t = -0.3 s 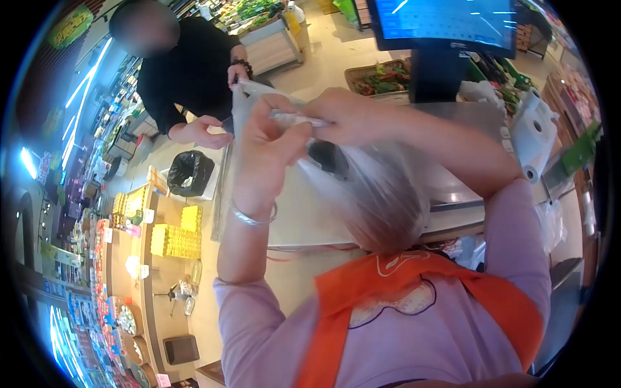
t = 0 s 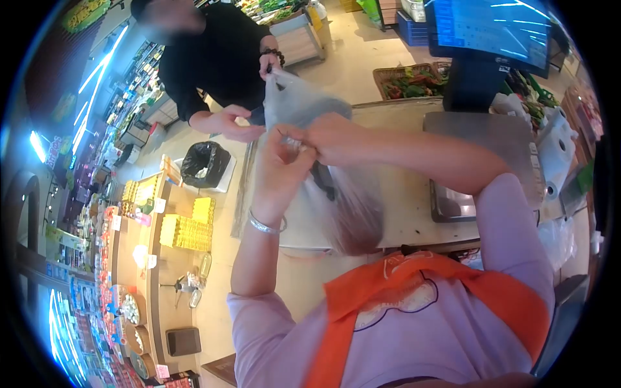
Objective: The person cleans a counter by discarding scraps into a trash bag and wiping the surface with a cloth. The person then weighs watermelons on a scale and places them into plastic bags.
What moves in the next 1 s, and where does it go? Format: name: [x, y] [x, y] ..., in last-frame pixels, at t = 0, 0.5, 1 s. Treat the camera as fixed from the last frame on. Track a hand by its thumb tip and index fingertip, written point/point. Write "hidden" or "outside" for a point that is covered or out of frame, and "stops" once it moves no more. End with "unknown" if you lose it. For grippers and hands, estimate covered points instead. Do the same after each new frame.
clear plastic bag with watermelon piece: [340, 199] [303, 187] [304, 182]
left hand: [312, 154]/[302, 138] [268, 152]/[256, 138] [256, 148]/[245, 137]
right hand: [314, 151]/[302, 147] [272, 148]/[267, 127] [310, 142]/[305, 122]

